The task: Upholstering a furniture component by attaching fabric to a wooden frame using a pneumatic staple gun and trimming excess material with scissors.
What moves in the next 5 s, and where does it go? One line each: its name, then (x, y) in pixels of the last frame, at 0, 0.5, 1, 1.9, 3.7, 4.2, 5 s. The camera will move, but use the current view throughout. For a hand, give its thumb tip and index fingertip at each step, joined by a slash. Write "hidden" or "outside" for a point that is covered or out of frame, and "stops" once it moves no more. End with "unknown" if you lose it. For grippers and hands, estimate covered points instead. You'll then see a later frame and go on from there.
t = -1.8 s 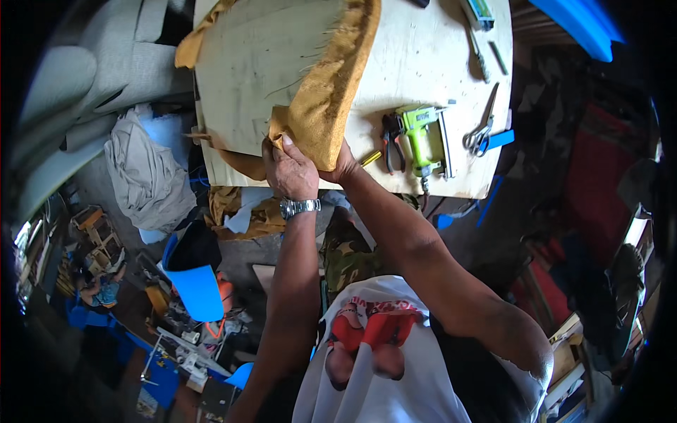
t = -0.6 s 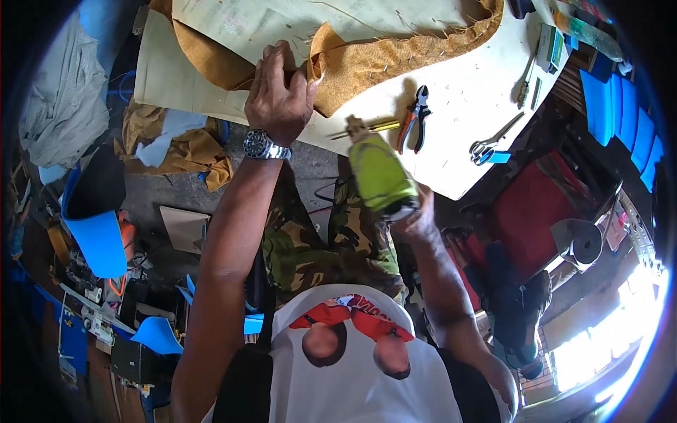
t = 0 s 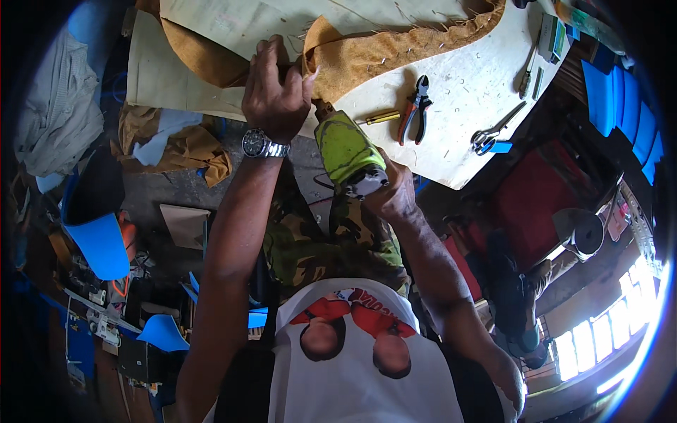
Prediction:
plywood panel covered in golden fabric: (307, 23) (416, 28) (399, 30) (332, 19) (613, 155) (605, 121) (568, 46)
green pneumatic staple gun: (349, 153) (435, 192) (433, 167) (393, 144) (494, 202) (479, 199) (479, 199)
left hand: (310, 68)/(296, 63) (413, 95)/(406, 59) (419, 100)/(393, 76) (370, 65)/(341, 57) (574, 182)/(579, 165) outside/(92, 219) unknown
right hand: (357, 186)/(365, 148) (446, 221)/(452, 197) (448, 196)/(455, 178) (399, 165)/(406, 148) (518, 244)/(530, 228) (540, 243)/(537, 228) (628, 275)/(622, 252)

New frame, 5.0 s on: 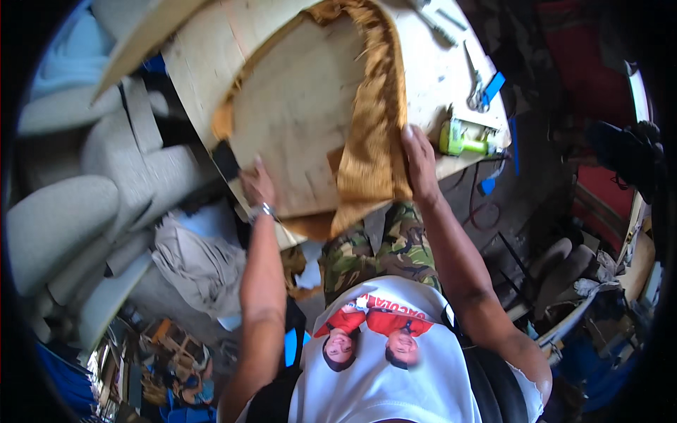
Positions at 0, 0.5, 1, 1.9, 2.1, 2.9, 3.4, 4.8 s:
plywood panel covered in golden fabric: (312, 122) (259, 203) (294, 160) (265, 153) (278, 153) stops
large metal scissors: (475, 81) (475, 81) (475, 81) (470, 80) (487, 76) (400, 253) (391, 196) (391, 181)
left hand: (261, 158)/(245, 166) (173, 282)/(189, 212) (401, 171)/(334, 131) (328, 144)/(311, 128) (336, 144)/(316, 127) (371, 189)/(375, 184) (381, 208)/(383, 203) (373, 194)/(375, 190)
right hand: (406, 131)/(392, 132) (378, 235)/(340, 200) (397, 154)/(354, 151) (471, 95)/(478, 91) (490, 88)/(488, 91) (390, 288)/(403, 286) (389, 253)/(406, 248) (392, 236)/(398, 233)

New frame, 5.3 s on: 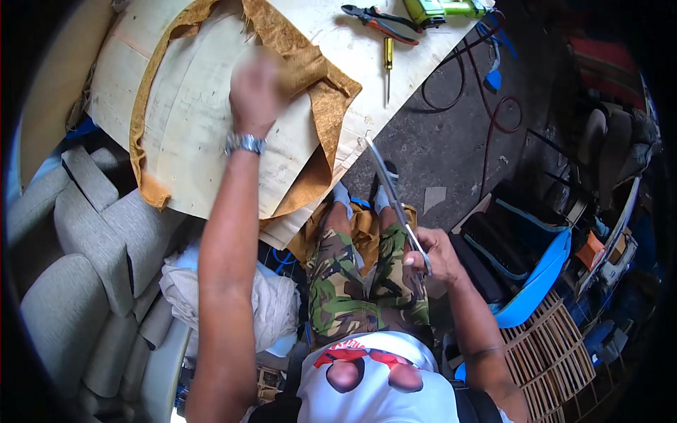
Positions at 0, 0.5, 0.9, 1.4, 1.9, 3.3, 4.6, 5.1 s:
large metal scissors: (400, 209) (389, 219) (328, 186) (322, 158) (333, 145) (394, 103) (412, 87) (353, 77)
golden fabric offcut strip: hidden hidden hidden hidden hidden (331, 51) (321, 21) (300, 36)
left hand: (270, 65)/(266, 63) (336, 73)/(327, 93) (360, 95)/(345, 105) (350, 98)/(338, 104) (350, 98)/(339, 101) (347, 86)/(339, 90) (322, 49)/(320, 44) (298, 61)/(297, 52)
right hand: (400, 262)/(410, 254) (400, 263)/(397, 263) (322, 218)/(306, 232) (299, 181)/(301, 182) (308, 162)/(305, 178) (420, 122)/(422, 139) (458, 100)/(440, 130) (376, 92)/(380, 111)

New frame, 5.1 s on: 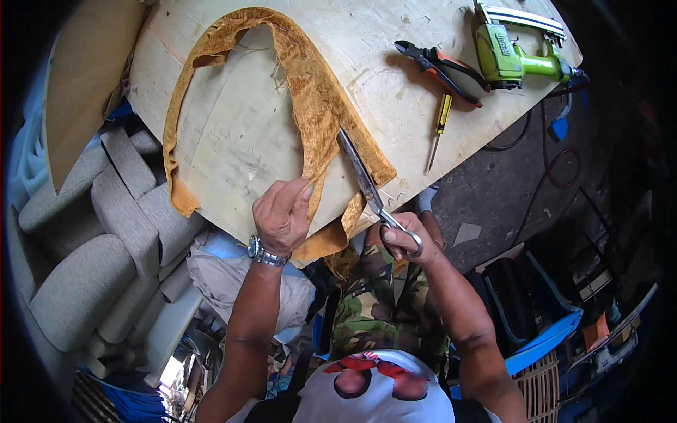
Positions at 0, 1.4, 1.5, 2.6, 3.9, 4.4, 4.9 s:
plywood panel covered in golden fabric: (264, 132) (264, 132) (264, 132) (264, 132) (263, 155) stops
large metal scissors: (373, 199) (362, 225) (358, 226) (352, 202) (386, 185) (398, 198) (406, 160)
golden fabric offcut strip: (315, 153) (325, 192) (320, 196) (301, 220) (296, 211) (289, 145) (330, 119)
left hand: (309, 190)/(307, 183) (296, 244)/(293, 240) (293, 245)/(291, 241) (268, 279)/(264, 273) (250, 298)/(249, 297) (354, 148)/(320, 134) (366, 127)/(362, 136)
right hand: (388, 234)/(391, 243) (373, 253)/(363, 262) (369, 256)/(362, 265) (371, 237)/(355, 248) (398, 221)/(396, 236) (422, 237)/(409, 244) (432, 191)/(431, 204)

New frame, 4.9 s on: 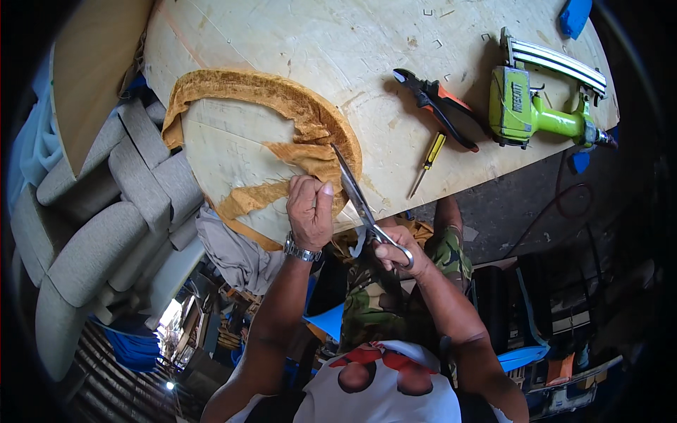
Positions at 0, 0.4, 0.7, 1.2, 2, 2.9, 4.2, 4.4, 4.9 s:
large metal scissors: (366, 214) (372, 218) (364, 188) (367, 195) (371, 221) (372, 206) (386, 162) (376, 148) (415, 77)
golden fabric offcut strip: (296, 174) (272, 173) (281, 172) (280, 173) (300, 184) (288, 193) (232, 208) (218, 217) hidden
left hand: (328, 186)/(324, 191) (307, 142)/(287, 140) (302, 155)/(300, 158) (298, 162)/(292, 155) (322, 185)/(317, 169) (317, 196)/(309, 192) (280, 228)/(274, 224) (268, 251)/(265, 247) (306, 322)/(304, 314)
right hand: (377, 251)/(379, 255) (383, 259)/(378, 259) (384, 215)/(370, 227) (383, 219)/(357, 227) (383, 244)/(378, 245) (387, 220)/(363, 231) (334, 230)/(359, 233) (296, 237)/(332, 230) (264, 226)/(295, 223)

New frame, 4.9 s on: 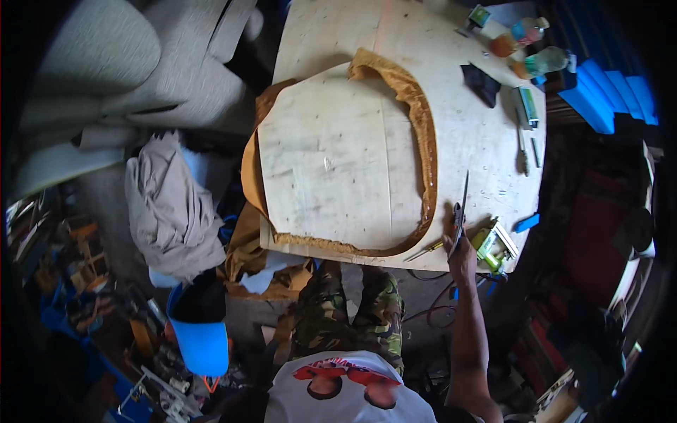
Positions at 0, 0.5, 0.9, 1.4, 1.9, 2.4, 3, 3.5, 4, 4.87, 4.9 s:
plywood panel covered in golden fabric: (338, 161) (333, 157) (326, 159) (404, 184) (382, 181) (406, 170) (379, 225) (393, 187) (389, 201) (388, 190) (390, 192)
large metal scissors: (461, 211) (467, 182) (467, 191) stops
left hand: (290, 328)/(284, 321) (266, 220)/(253, 205) (256, 177)/(247, 180) (347, 186)/(350, 174) (376, 194)/(325, 167) (431, 286)/(402, 155) (290, 321)/(307, 291) (449, 349)/(465, 310) (457, 297)/(488, 260) (532, 51)/(519, 118) (530, 60)/(514, 111)
right hand: (438, 237)/(450, 243) (458, 193)/(468, 196) (455, 140)/(444, 143) (460, 348)/(522, 246) (346, 290)/(351, 250) (569, 274)/(579, 213) (477, 388)/(478, 389) (500, 352)/(486, 362) (527, 323)/(519, 326) (518, 313)/(528, 292) (539, 329)/(558, 312)

